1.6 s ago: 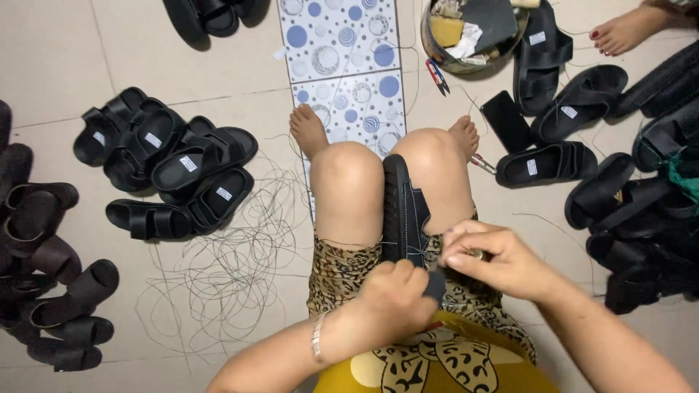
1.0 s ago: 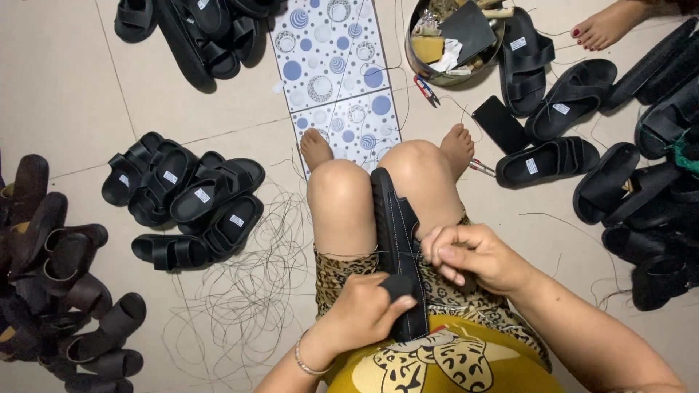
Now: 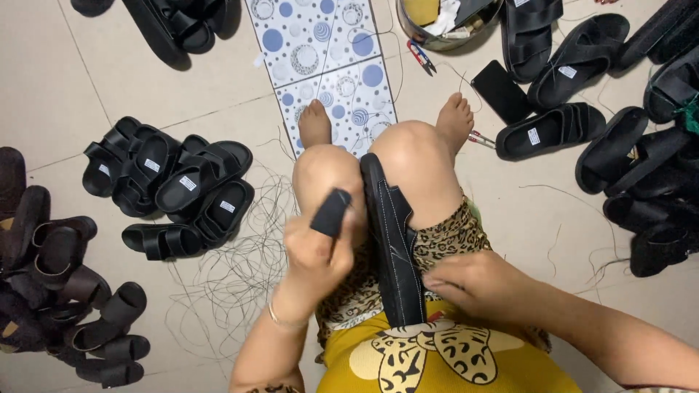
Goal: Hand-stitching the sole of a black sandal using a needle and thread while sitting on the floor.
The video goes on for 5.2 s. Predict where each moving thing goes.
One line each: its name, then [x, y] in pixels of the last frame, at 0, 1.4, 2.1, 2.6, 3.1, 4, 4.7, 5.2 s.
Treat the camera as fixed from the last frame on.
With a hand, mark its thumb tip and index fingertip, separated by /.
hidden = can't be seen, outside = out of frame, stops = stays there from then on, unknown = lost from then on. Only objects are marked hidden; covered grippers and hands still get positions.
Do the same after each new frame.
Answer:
wooden-handled stitching awl: hidden [417, 232] [417, 236] [452, 242] [429, 247] [408, 240] [676, 122] [441, 271]
stitching thread: [384, 242] [384, 242] [397, 236] [355, 236] [338, 259] [323, 238] [431, 230] [380, 246]
left hand: [347, 207]/[355, 195] [395, 266]/[374, 194] [387, 254]/[382, 243] [324, 235]/[321, 217] [407, 283]/[398, 287] [350, 278]/[350, 282] [357, 265]/[344, 282] [340, 173]/[349, 170]
right hand: [433, 281]/[421, 271] [416, 249]/[403, 227] [432, 245]/[403, 216] [445, 254]/[433, 235] [412, 251]/[412, 260] [384, 246]/[392, 256] [643, 114]/[638, 101] [430, 296]/[427, 298]

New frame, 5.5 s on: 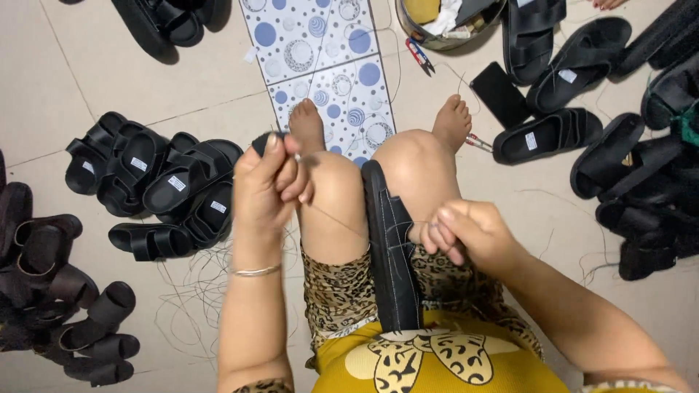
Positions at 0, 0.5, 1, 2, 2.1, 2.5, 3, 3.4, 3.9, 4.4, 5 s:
wooden-handled stitching awl: [454, 240] [439, 245] [425, 243] [463, 245] [459, 257] [437, 253] [437, 245] [440, 245] [444, 244] [449, 243] [442, 242]
stitching thread: [341, 222] [384, 251] [384, 251] [358, 239] [372, 248] [338, 238] [386, 254] [419, 247] [355, 216] [388, 252] [386, 245]
left hand: [270, 135]/[290, 147] [382, 281]/[378, 201] [392, 275]/[372, 193] [331, 239]/[322, 216] [347, 251]/[334, 230] [417, 278]/[409, 283] [352, 267]/[363, 249] [363, 269]/[377, 274] [294, 116]/[321, 125] [367, 256]/[367, 201] [395, 264]/[387, 194]
right hand: [453, 205]/[454, 225] [442, 264]/[413, 243] [432, 262]/[406, 232] [459, 261]/[439, 241] [438, 264]/[429, 258] [421, 257]/[414, 253] [444, 227]/[439, 223] [483, 221]/[478, 189] [453, 236]/[447, 270] [453, 263]/[420, 234] [457, 263]/[415, 231]

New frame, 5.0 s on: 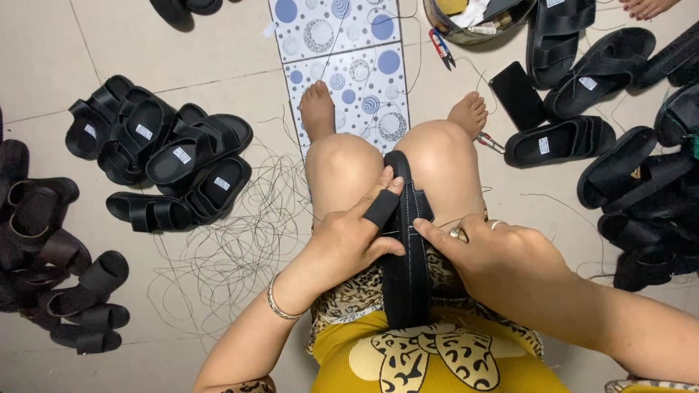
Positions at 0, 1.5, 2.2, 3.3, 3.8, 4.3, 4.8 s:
wooden-handled stitching awl: [450, 233] [450, 225] [422, 213] [446, 227] [436, 222] [475, 239] [457, 229]
stitching thread: [393, 233] [338, 219] [330, 223] [334, 227] [342, 231] [372, 221] [358, 210]
left hand: [400, 252]/[398, 180] [387, 231]/[384, 199] [389, 232]/[389, 206] [392, 239]/[389, 196] [395, 241]/[400, 221] [336, 217]/[337, 199] [421, 255]/[416, 259]
right hand: [463, 254]/[424, 219] [454, 237]/[427, 219] [410, 222]/[405, 209] [443, 232]/[419, 220] [433, 233]/[428, 214] [452, 248]/[441, 239] [433, 230]/[428, 231]

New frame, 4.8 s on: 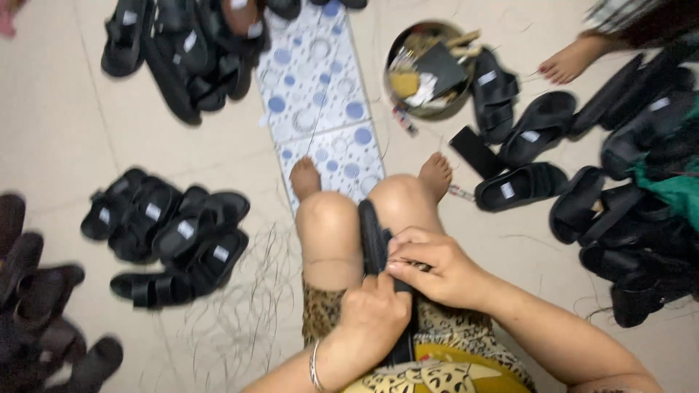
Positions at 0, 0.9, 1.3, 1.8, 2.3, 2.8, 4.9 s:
wooden-handled stitching awl: [416, 265] [409, 273] [424, 263] [444, 250] hidden hidden [414, 248]
stitching thread: [333, 261] [328, 270] [388, 264] [388, 260] [338, 216] [343, 235] [327, 270]
left hand: [396, 297]/[392, 302] [379, 306]/[381, 294] [333, 277]/[337, 261] [355, 286]/[363, 279] [303, 156]/[320, 155] [321, 250]/[314, 209] [361, 310]/[395, 293]
right hand: [396, 269]/[392, 271] [382, 276]/[363, 276] [442, 230]/[437, 234] [436, 252]/[425, 221] [424, 247]/[423, 283] [438, 251]/[415, 227] unknown

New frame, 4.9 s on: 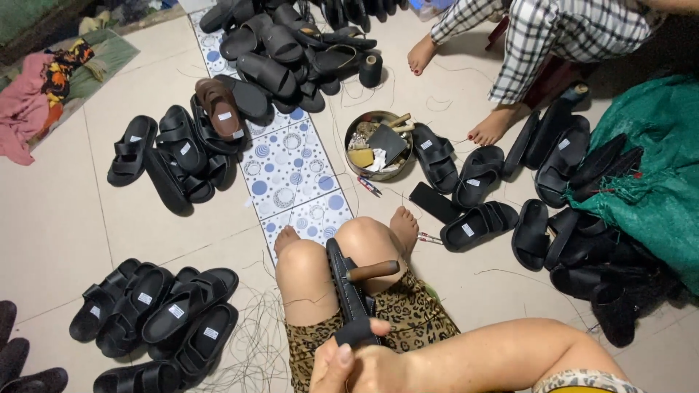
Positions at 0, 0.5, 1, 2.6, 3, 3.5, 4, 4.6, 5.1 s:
black sandal with white stitching: [351, 295] [351, 295] [351, 295] [351, 295] [351, 295] [351, 295] [345, 297] [353, 300] [335, 285]
wooden-handled stitching awl: [372, 271] [372, 271] [372, 271] [356, 287] [370, 281] [436, 246] [384, 283] [368, 284] [400, 285]
stitching thread: [308, 300] [308, 300] [308, 300] [321, 307] [331, 291] [376, 275] [301, 310] [308, 309] [335, 294]
left hand: [346, 348]/[376, 330] [388, 369]/[399, 365] [354, 357]/[369, 325] [332, 319]/[316, 292] [339, 327]/[340, 326] [332, 295]/[329, 288] [355, 301]/[354, 297] [349, 310]/[347, 293] [319, 302]/[312, 283]

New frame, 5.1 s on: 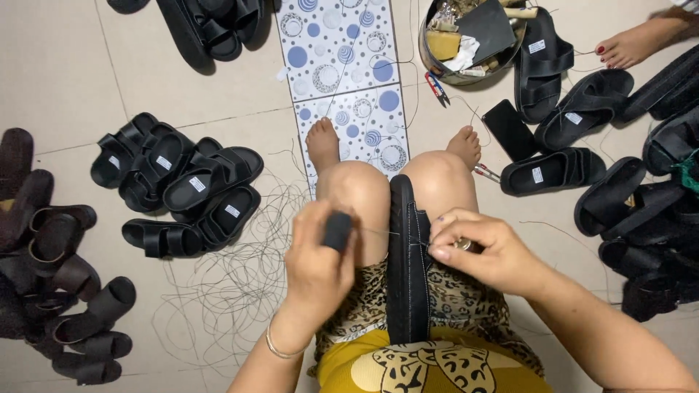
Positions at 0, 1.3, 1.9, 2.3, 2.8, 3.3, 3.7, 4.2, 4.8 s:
black sandal with white stitching: [407, 259] [407, 259] [407, 259] [407, 259] [396, 261] [392, 262] [398, 266] stops
wooden-handled stitching awl: [463, 243] [479, 182] [460, 258] [530, 186] [442, 240] [428, 233] [424, 237] [523, 207] [442, 235]
stitching thread: [377, 231] [423, 198] [374, 210] [345, 222] [391, 245] [391, 245] [378, 236] [447, 246] [332, 244]
left hand: [356, 237]/[353, 215] [366, 258]/[377, 259] [339, 125]/[358, 117] [253, 153]/[240, 149] [382, 270]/[387, 199] [388, 264]/[388, 201] [362, 258]/[361, 257] [369, 241]/[371, 226] [390, 261]/[383, 217]
right hand: [437, 254]/[436, 256] [476, 187]/[471, 162] [442, 256]/[426, 276] [509, 189]/[509, 153] [439, 259]/[413, 239] [437, 254]/[411, 229] [422, 248]/[412, 216] [536, 233]/[501, 202] [438, 254]/[416, 233]

